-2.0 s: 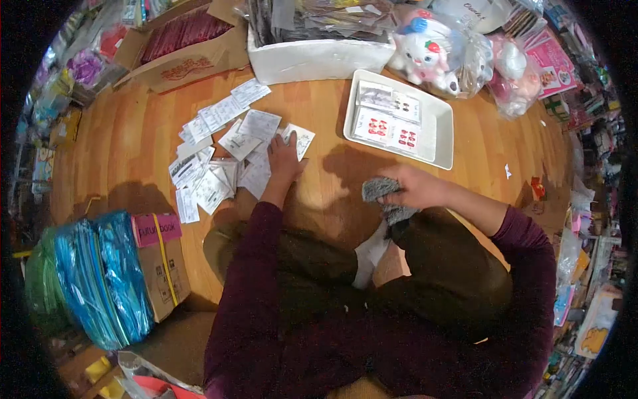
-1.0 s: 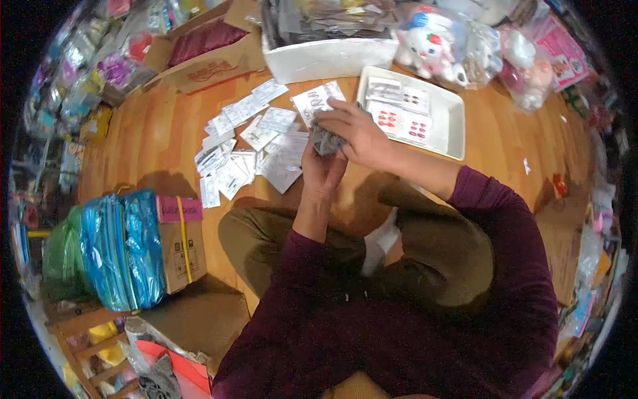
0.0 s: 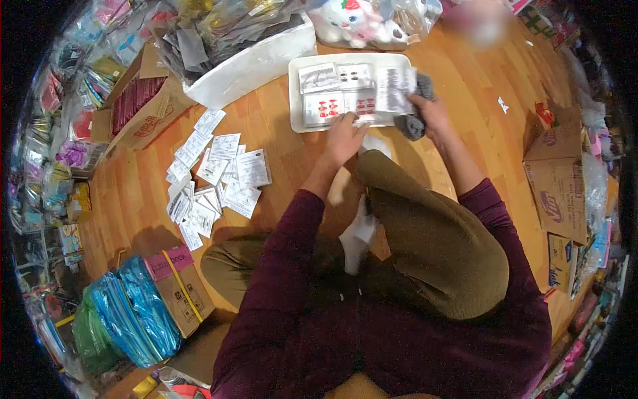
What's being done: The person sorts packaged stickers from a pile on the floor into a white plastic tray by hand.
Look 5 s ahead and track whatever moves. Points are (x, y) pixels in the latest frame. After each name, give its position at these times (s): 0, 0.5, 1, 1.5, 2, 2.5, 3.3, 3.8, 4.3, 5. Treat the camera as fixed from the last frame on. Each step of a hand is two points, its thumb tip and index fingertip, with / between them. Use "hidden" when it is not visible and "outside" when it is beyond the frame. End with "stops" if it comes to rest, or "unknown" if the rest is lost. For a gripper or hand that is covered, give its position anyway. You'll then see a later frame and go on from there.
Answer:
gray cloth: (417, 108) (419, 111) (374, 102) (350, 114) (347, 113) (340, 94) (247, 191) (279, 149) (264, 172) (295, 164)
white plastic tray: (351, 93) (331, 115) (316, 124) (313, 125) stops
white nail sticker packet: (395, 90) (399, 94) (349, 106) (345, 102) (343, 98) (337, 107) stops
white nail sticker packet: (240, 198) (240, 198) (240, 198) (240, 198) (240, 198) (242, 195) (275, 200) (254, 173) (241, 177) (269, 156)
left hand: (359, 122)/(355, 117) (308, 163)/(309, 160) (289, 189)/(288, 176) (289, 191)/(285, 176) (288, 195)/(287, 178) (243, 197)/(225, 203) (255, 198)/(252, 185) (237, 187)/(237, 171) (237, 176)/(250, 155) (280, 152)/(287, 147)
right hand: (407, 96)/(407, 94) (408, 97)/(409, 98) (359, 95)/(373, 88) (354, 124)/(354, 109) (354, 119)/(346, 110) (329, 93)/(332, 78) (261, 198)/(237, 182) (272, 139)/(269, 128) (290, 201)/(263, 192) (301, 175)/(298, 161)

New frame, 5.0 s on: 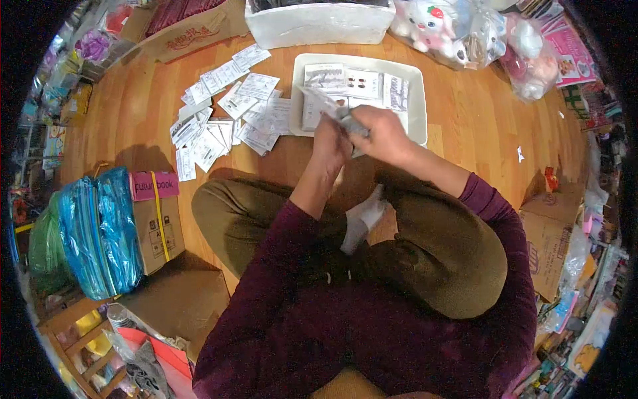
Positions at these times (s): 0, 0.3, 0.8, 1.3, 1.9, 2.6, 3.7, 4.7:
gray cloth: (352, 122) (414, 101) (409, 117) (432, 140) (458, 143) (435, 103) (362, 91) (396, 135)
white nail sticker packet: (324, 105) (402, 82) (397, 91) stops
purple nail sticker packet: hidden hidden hidden (245, 134) (248, 138) (223, 147) (348, 122) (366, 122)
red nail sticker packet: (277, 116) (277, 116) (277, 116) (277, 116) (272, 142) (272, 147) stops
left hand: (334, 107)/(342, 104) (309, 125)/(319, 124) (251, 139)/(256, 137) (263, 134)/(234, 145) (249, 148)/(247, 150) (229, 151)/(229, 157) (322, 116)/(331, 111) (332, 113)/(346, 114)
right hand: (354, 135)/(356, 121) (413, 106)/(419, 94) (407, 105)/(410, 102) (421, 142)/(437, 134) (458, 131)/(460, 128) (435, 87)/(434, 82) (368, 101)/(362, 87) (384, 111)/(384, 105)

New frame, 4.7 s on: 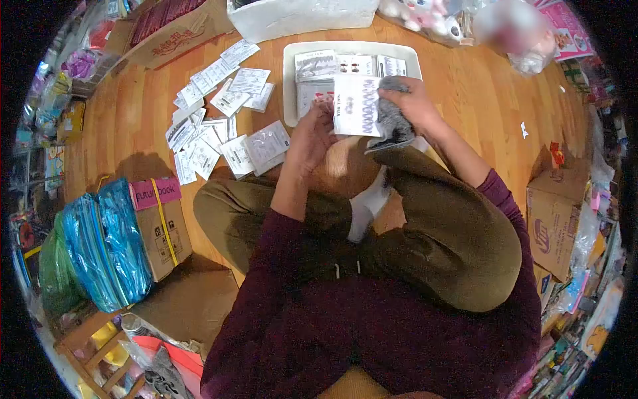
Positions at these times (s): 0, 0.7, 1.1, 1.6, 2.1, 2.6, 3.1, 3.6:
gray cloth: (394, 118) (437, 134) (433, 133) (433, 90) (388, 67) (330, 98) (401, 88) (410, 91)
purple nail sticker packet: (357, 107) (406, 92) (406, 92) (391, 94) (391, 94) (391, 94) hidden hidden
red nail sticker packet: (268, 142) (268, 142) (268, 142) (268, 142) (243, 131) (280, 116) (335, 99) (377, 105)
left hand: (324, 101)/(340, 100) (390, 103)/(386, 101) (386, 108)/(379, 103) (266, 145)/(250, 123) (264, 138)/(247, 118) (300, 102)/(332, 88) (322, 93)/(329, 86) (370, 96)/(370, 87)
right hand: (379, 93)/(379, 88) (440, 115)/(437, 115) (432, 116)/(430, 116) (434, 59)/(429, 62) (389, 30)/(383, 28) (351, 126)/(324, 106) (420, 62)/(407, 58) (417, 53)/(391, 55)

